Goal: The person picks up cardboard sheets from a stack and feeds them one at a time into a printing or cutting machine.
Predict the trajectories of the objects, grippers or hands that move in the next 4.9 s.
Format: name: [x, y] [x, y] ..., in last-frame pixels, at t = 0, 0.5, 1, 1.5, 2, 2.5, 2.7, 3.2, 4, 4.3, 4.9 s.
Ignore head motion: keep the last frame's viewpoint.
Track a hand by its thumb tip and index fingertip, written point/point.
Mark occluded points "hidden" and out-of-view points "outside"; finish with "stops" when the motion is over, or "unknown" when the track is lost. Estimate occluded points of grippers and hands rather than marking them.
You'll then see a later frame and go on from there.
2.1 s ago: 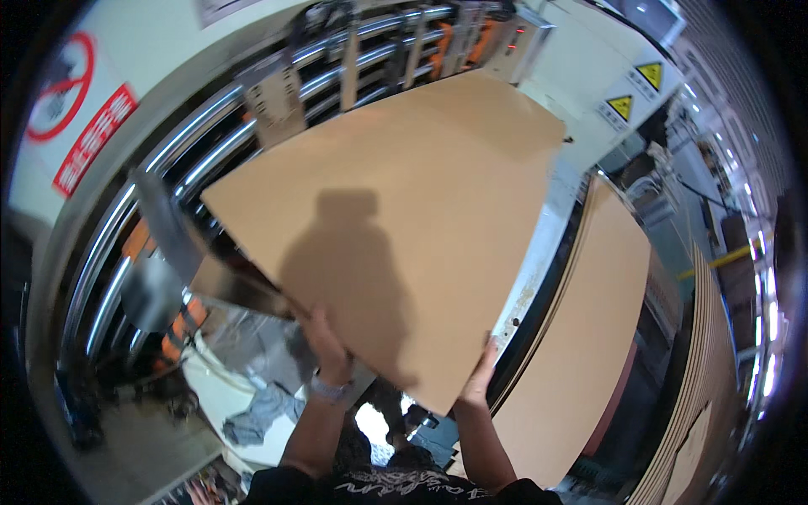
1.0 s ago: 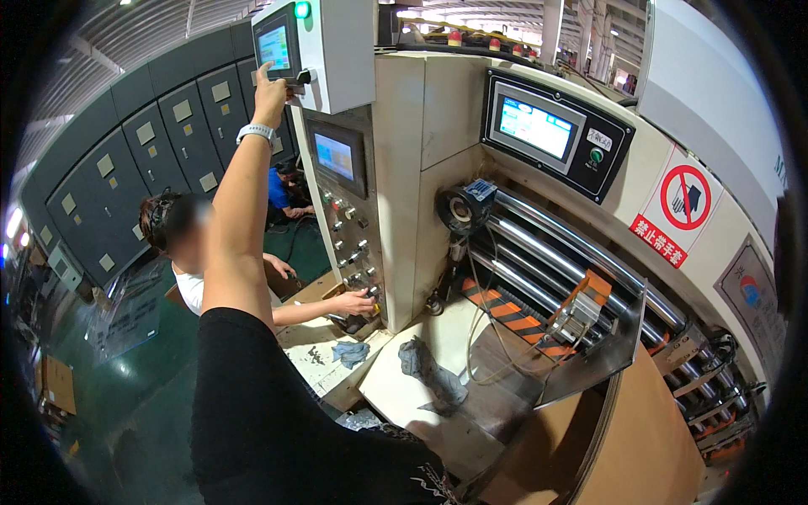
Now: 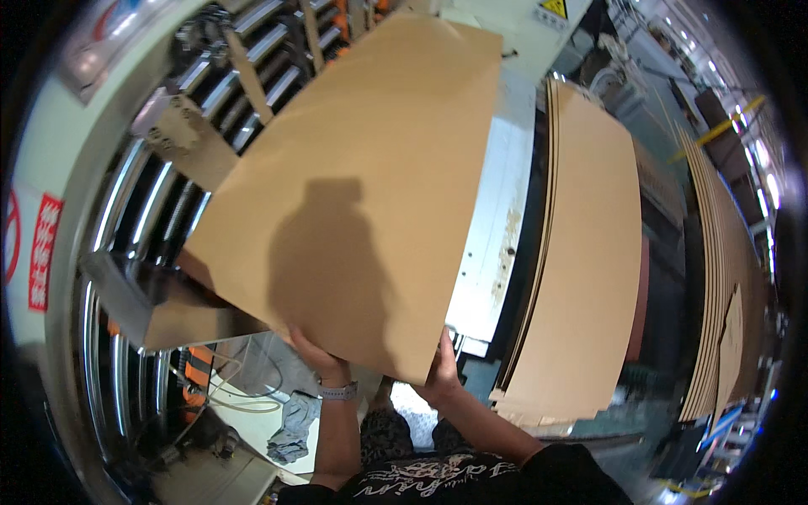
bundle of brown cardboard sheets: [360, 202] [339, 212] [323, 212] [342, 198] [350, 195] [348, 194] [343, 195] [351, 197] [349, 198] [349, 198] [343, 199]
left hand: [291, 323]/[298, 301] [271, 333]/[273, 305] [269, 329]/[265, 302] [273, 334]/[285, 305] [276, 331]/[284, 304] [277, 332]/[286, 303] [280, 332]/[289, 304] [285, 329]/[295, 305] unknown
right hand: [449, 326]/[410, 323] [444, 328]/[439, 312] [415, 331]/[395, 336] [443, 325]/[422, 318] [430, 320]/[436, 297] [428, 320]/[439, 297] unknown

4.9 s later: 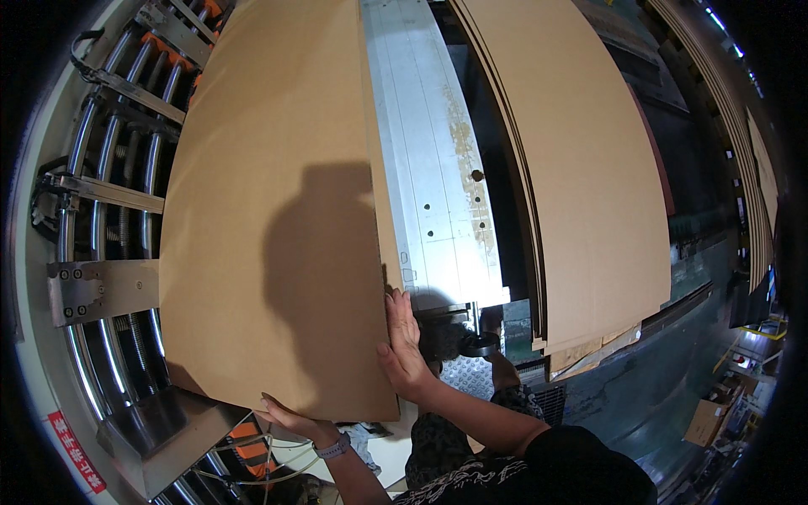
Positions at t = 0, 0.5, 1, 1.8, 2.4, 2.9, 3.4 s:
bundle of brown cardboard sheets: [274, 223] [275, 225] [285, 212] [278, 174] [276, 151] stops
bundle of brown cardboard sheets: [583, 167] [583, 167] [583, 167] [583, 167] [596, 181] [611, 181] [608, 159]
left hand: [262, 405]/[257, 384] [267, 407]/[263, 385] [292, 383]/[292, 371] [421, 401]/[425, 397] [541, 327]/[528, 320] [515, 323]/[502, 329] [449, 299]/[450, 295]

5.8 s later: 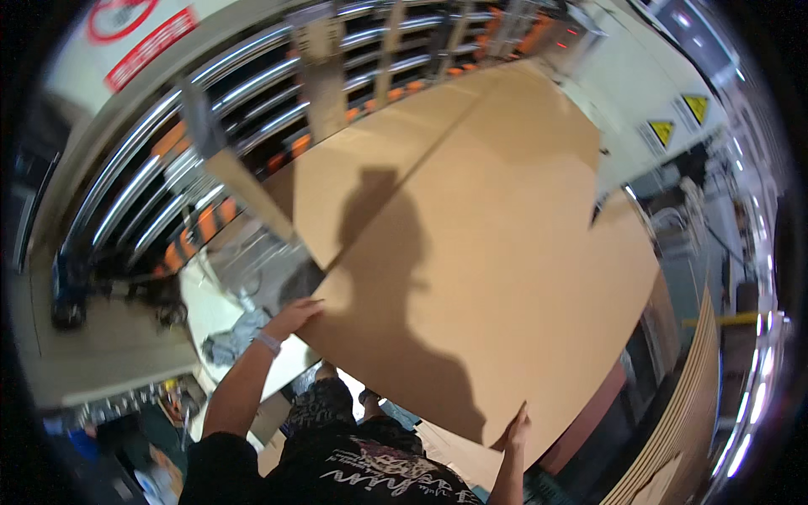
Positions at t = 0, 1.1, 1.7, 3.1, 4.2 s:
bundle of brown cardboard sheets: [480, 259] [429, 182] [454, 185] [526, 252] [526, 252]
bundle of brown cardboard sheets: hidden [570, 353] [570, 353] [564, 418] [555, 320]
left hand: [321, 303]/[326, 304] [311, 215]/[327, 193] [320, 230]/[310, 219] [449, 390]/[441, 389] [431, 246]/[400, 216]
right hand: [528, 406]/[515, 405] [482, 309]/[467, 299] [402, 303]/[396, 300] [513, 466]/[503, 475] [452, 426]/[442, 411]

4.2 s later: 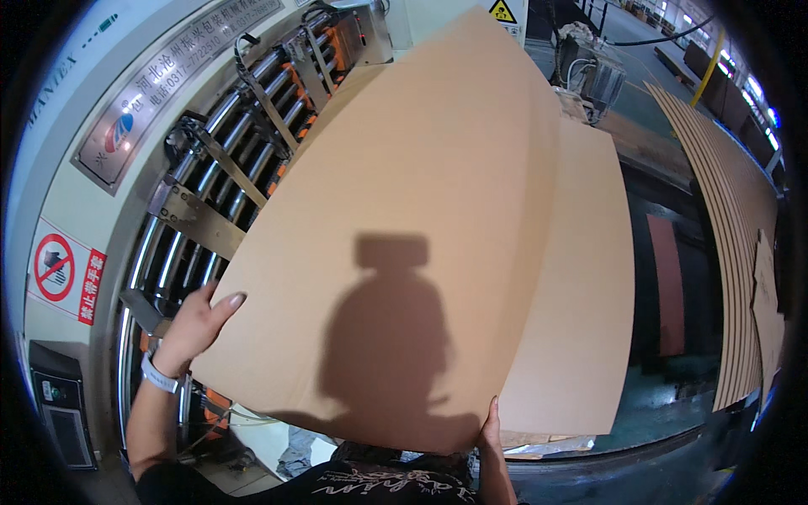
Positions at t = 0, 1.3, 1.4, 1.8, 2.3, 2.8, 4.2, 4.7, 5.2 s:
bundle of brown cardboard sheets: [391, 259] [292, 249] [288, 239] [303, 231] [294, 219] [300, 227] [298, 245] [296, 245] [313, 245]
left hand: [240, 299]/[235, 294] [180, 366]/[199, 336] [186, 372]/[204, 344] [212, 335]/[215, 323] [188, 331]/[199, 315] [199, 328]/[216, 307] [262, 347]/[272, 327] [249, 357]/[259, 336] [271, 357]/[282, 346]
right hand: [496, 398]/[483, 392] [513, 282]/[484, 278] [441, 303]/[424, 303] [438, 212]/[409, 218] [408, 173]/[382, 173] [414, 165]/[389, 171] [411, 221]/[389, 224] [405, 241]/[386, 244] [403, 277]/[414, 264]

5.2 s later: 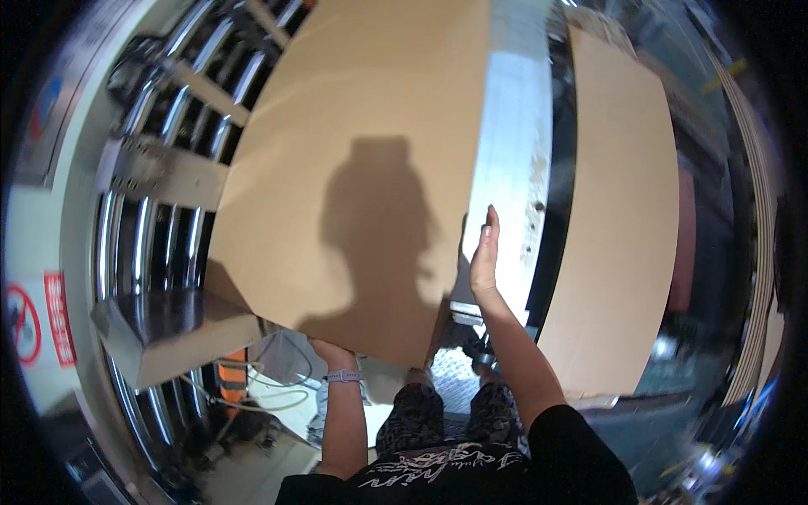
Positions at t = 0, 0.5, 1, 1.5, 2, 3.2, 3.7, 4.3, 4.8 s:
bundle of brown cardboard sheets: [353, 170] [364, 165] [358, 168] [370, 117] [370, 117] [370, 117] [370, 117] hidden hidden
bundle of brown cardboard sheets: [616, 221] [616, 221] [616, 221] [616, 221] [605, 273] [579, 226] [499, 183] [385, 148] [359, 123]
left hand: [308, 323]/[320, 304] [340, 372]/[348, 368] [387, 380]/[393, 380] [507, 371]/[501, 362] [527, 339]/[517, 341] [451, 312]/[433, 306] [333, 334]/[321, 323] [240, 230]/[244, 233] [356, 365]/[348, 351]
right hand: [492, 229]/[500, 209] [452, 292]/[466, 255] [443, 295]/[459, 260] [570, 321]/[587, 310] [630, 366]/[626, 373] [613, 361]/[603, 366] [561, 333]/[540, 332] [578, 253]/[559, 264] [413, 284]/[424, 284]

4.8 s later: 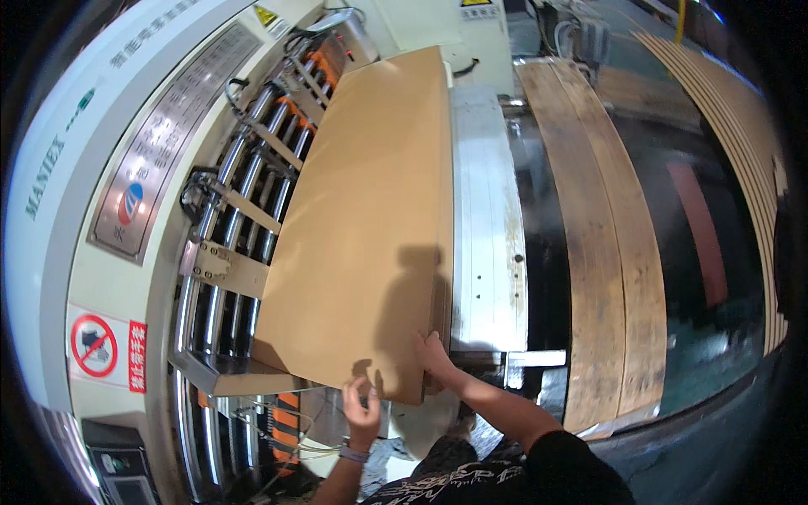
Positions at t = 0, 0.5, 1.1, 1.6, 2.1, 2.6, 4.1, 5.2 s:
bundle of brown cardboard sheets: [360, 227] [377, 222] [390, 227] [533, 252] [565, 251] [563, 236] [534, 233] [533, 266]
left hand: [371, 389]/[364, 379] [376, 382]/[385, 379] [365, 394]/[372, 390] [402, 401]/[398, 401] [441, 367]/[438, 372] [442, 340]/[432, 350] [423, 326]/[413, 340] [463, 422]/[463, 424]
right hand: [417, 336]/[430, 337] [414, 355]/[426, 352] [463, 330]/[456, 325] [650, 380]/[642, 372] [664, 349]/[659, 350] [670, 319]/[662, 321] [657, 312]/[649, 317] [644, 328]/[648, 334]

